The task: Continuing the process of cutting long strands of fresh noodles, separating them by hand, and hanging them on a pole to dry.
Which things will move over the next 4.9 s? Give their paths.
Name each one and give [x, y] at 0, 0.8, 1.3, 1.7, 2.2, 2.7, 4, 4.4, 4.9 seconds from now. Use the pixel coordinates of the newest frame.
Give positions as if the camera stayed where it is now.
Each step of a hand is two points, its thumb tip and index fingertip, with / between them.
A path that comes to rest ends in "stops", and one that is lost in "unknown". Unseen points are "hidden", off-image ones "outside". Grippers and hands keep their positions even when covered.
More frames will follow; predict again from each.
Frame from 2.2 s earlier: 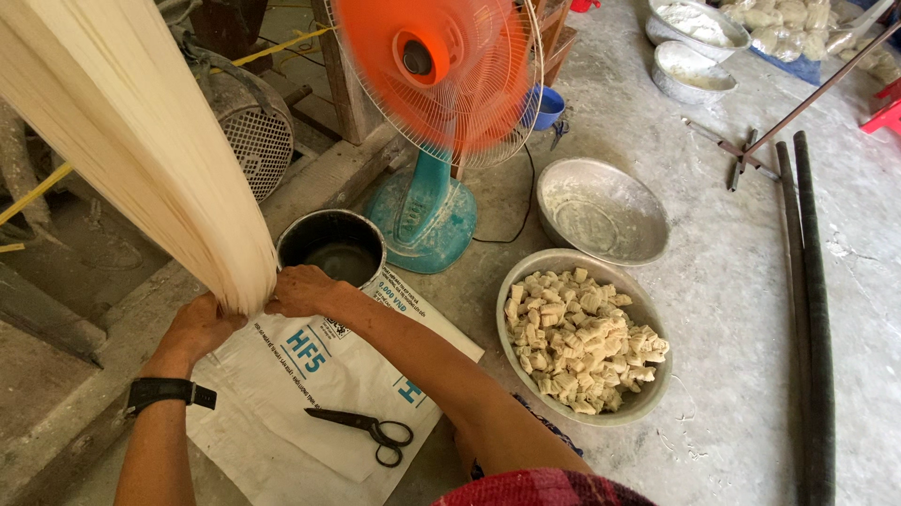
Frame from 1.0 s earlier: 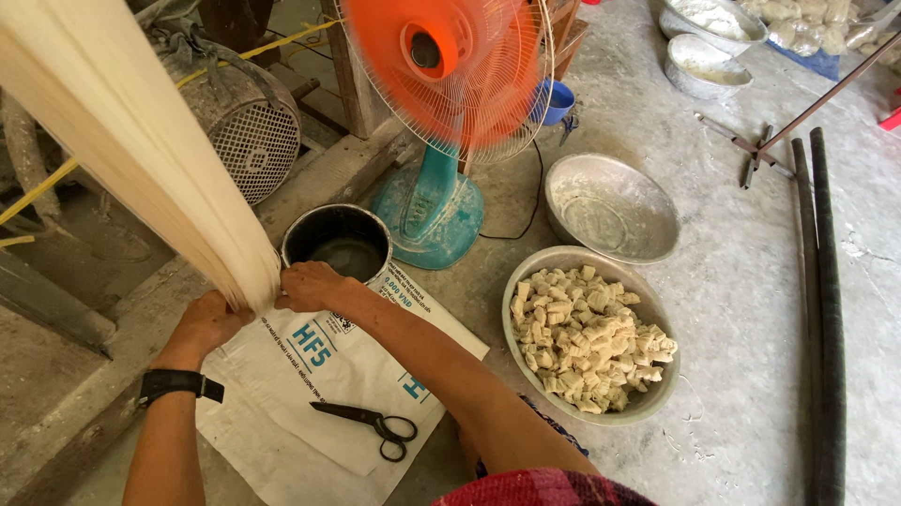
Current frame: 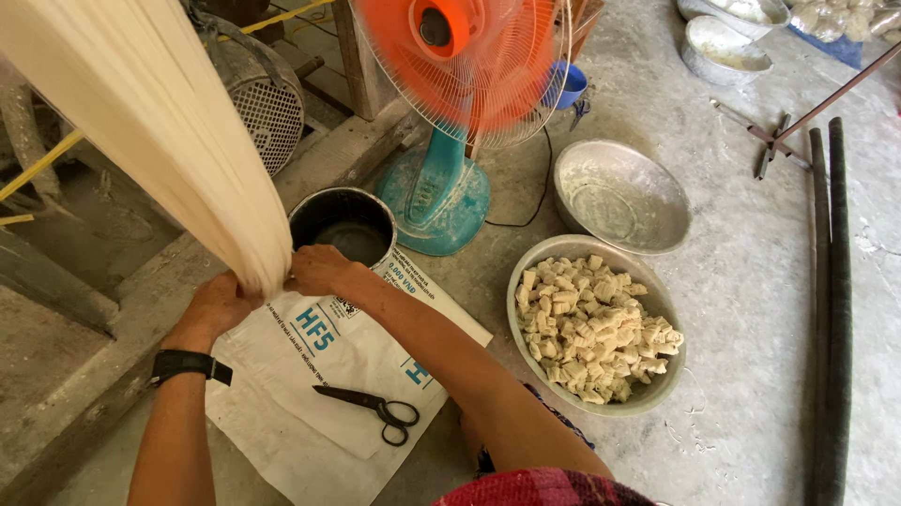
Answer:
black metal scissors: [376, 403] [376, 403] [376, 403] [376, 403] [376, 403] [376, 403] [366, 398] [395, 312] [370, 233]
bundle of pale noodle strands: [172, 141] [179, 156] [189, 157] [182, 166] [195, 179] [209, 188] [237, 192] [214, 246] [191, 229]
left hand: [275, 296]/[254, 292] [275, 295]/[266, 298] [281, 299]/[270, 305] [287, 301]/[274, 300] [274, 313]/[261, 302] [167, 247]/[171, 246] [191, 199]/[284, 167] [151, 277]/[266, 222] [265, 267]/[247, 251]
right hand: [265, 291]/[295, 287] [285, 294]/[299, 282] [289, 295]/[300, 278] [294, 291]/[304, 277] [296, 278]/[302, 264] [308, 297]/[304, 278] [374, 423]/[389, 418] [393, 336]/[403, 344] [420, 304]/[407, 242]

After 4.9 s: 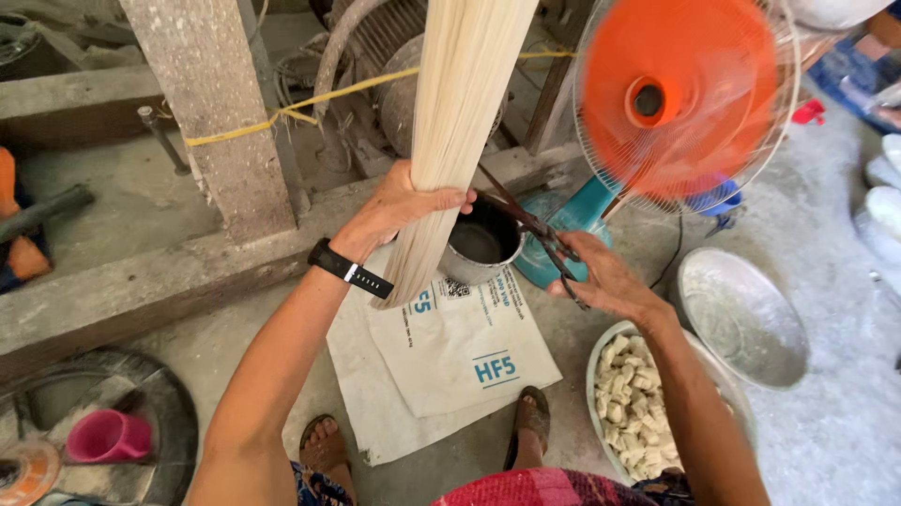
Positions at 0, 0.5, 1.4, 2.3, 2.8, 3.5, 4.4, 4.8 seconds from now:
black metal scissors: [535, 226] [506, 196] [490, 208] [482, 216] [435, 382] stops
bundle of pale noodle strands: [448, 166] [458, 174] [437, 216] [409, 278] [435, 279] [600, 301] hidden hidden
left hand: [478, 209]/[466, 195] [480, 227]/[479, 204] [466, 242]/[464, 236] [464, 265]/[456, 260] [475, 278]/[471, 270] [624, 334]/[645, 306] outside outside
right hand: [546, 297]/[554, 247] [526, 275]/[548, 197] [512, 245]/[544, 220] [506, 263]/[536, 264] [455, 385]/[460, 372] [564, 311]/[559, 288] unknown

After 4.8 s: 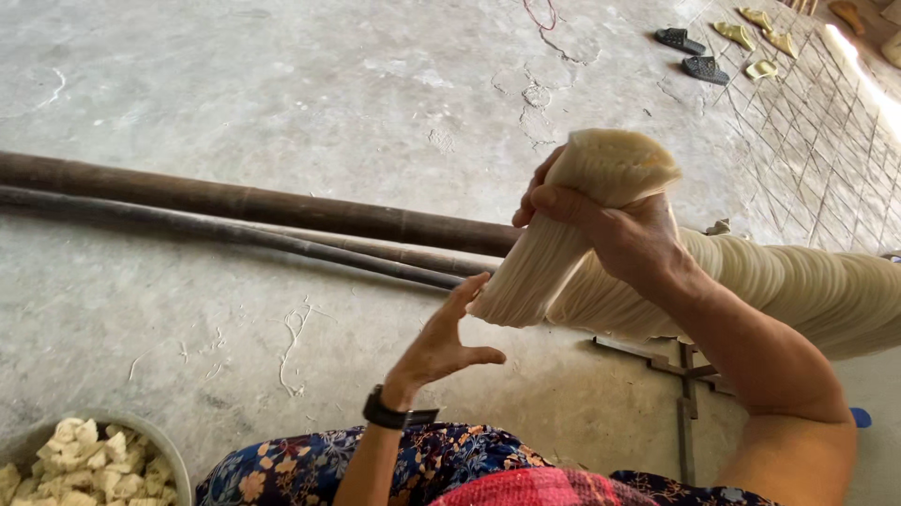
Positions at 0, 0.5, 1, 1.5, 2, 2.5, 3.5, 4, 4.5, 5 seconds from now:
bundle of pale noodle strands: [566, 225] [577, 195] [541, 259] hidden hidden hidden hidden hidden hidden hidden
left hand: [513, 367]/[492, 275] [521, 327]/[516, 298] [526, 323]/[518, 298] [286, 441]/[259, 414] unknown
right hand: [524, 204]/[531, 210] [555, 117]/[567, 125] [529, 213]/[534, 199] [110, 322]/[58, 278] outside unknown

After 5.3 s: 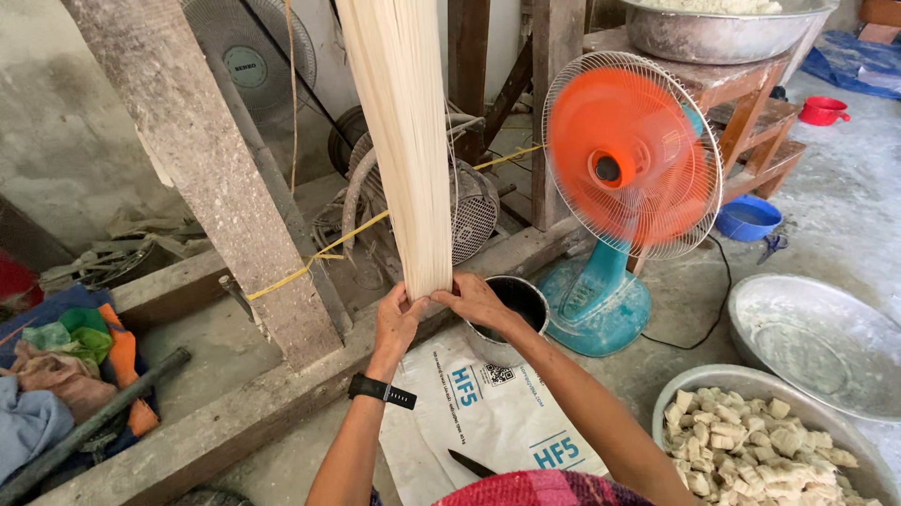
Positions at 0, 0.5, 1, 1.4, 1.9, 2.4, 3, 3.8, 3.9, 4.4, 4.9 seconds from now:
right hand: [430, 300]/[436, 294] [428, 299]/[443, 302] [429, 305]/[432, 292] [429, 306]/[432, 297] [425, 300]/[439, 306] stops

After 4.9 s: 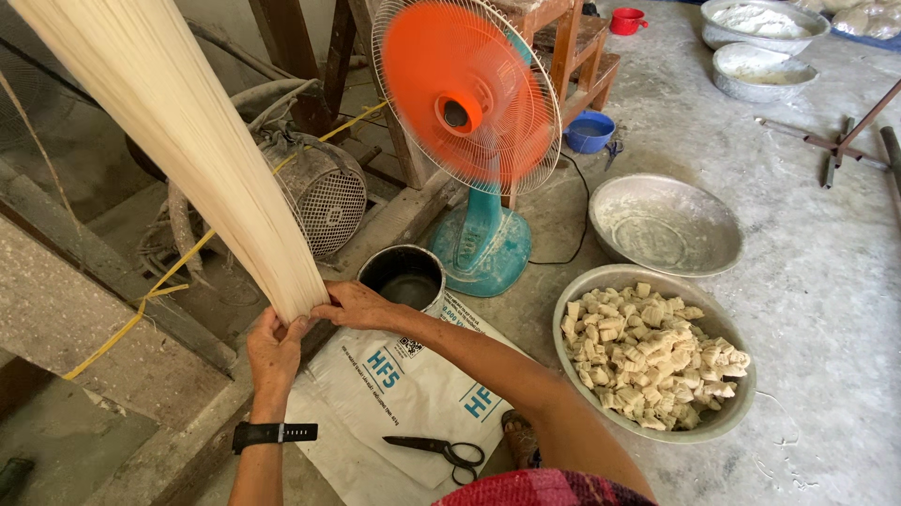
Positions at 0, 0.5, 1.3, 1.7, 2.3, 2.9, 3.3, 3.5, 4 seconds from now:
bundle of pale noodle strands: [204, 162] [207, 161] [207, 164] [209, 169] [216, 171] stops
left hand: [306, 317]/[293, 302] [308, 321]/[294, 304] [311, 325]/[302, 310] [312, 328]/[303, 315] [322, 327]/[302, 317] [324, 328]/[312, 322] [331, 330]/[320, 329] stops
right hand: [298, 313]/[318, 314] [299, 312]/[317, 315] [302, 317]/[311, 322] [304, 322]/[322, 322] [311, 321]/[337, 331] [319, 332]/[337, 326] [326, 331]/[339, 329] [326, 330]/[335, 329] [327, 332]/[344, 330]

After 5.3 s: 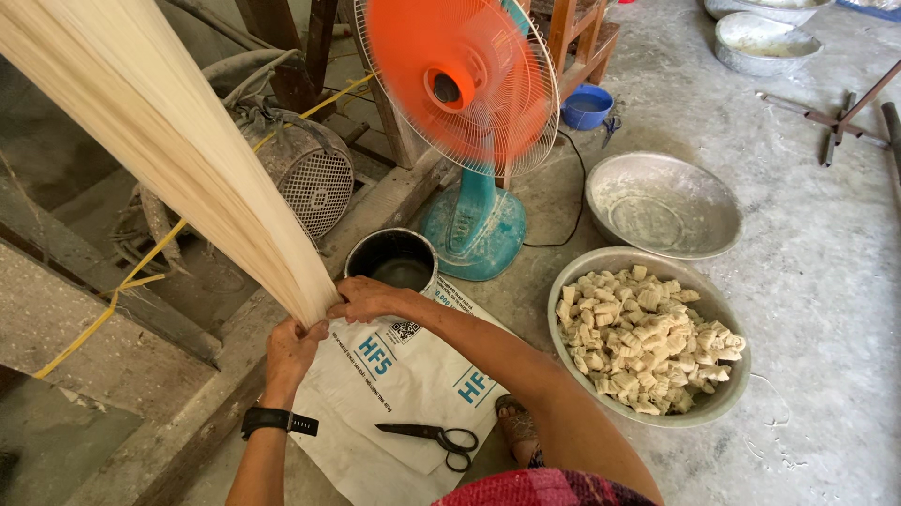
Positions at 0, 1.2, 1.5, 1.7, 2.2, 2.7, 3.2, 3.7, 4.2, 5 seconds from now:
left hand: [326, 329]/[322, 332] [335, 333]/[325, 339] [336, 333]/[326, 336] [336, 333]/[329, 335] [335, 331]/[329, 332] [340, 334]/[333, 336] [340, 334]/[330, 334] [347, 336]/[336, 343] [347, 335]/[337, 339] [346, 338]/[341, 347]
right hand: [321, 323]/[341, 322] [324, 328]/[344, 325] [327, 327]/[348, 322] [333, 326]/[350, 321] [328, 327]/[353, 326] [336, 326]/[358, 326] [331, 329]/[353, 325] [334, 327]/[355, 323] stops

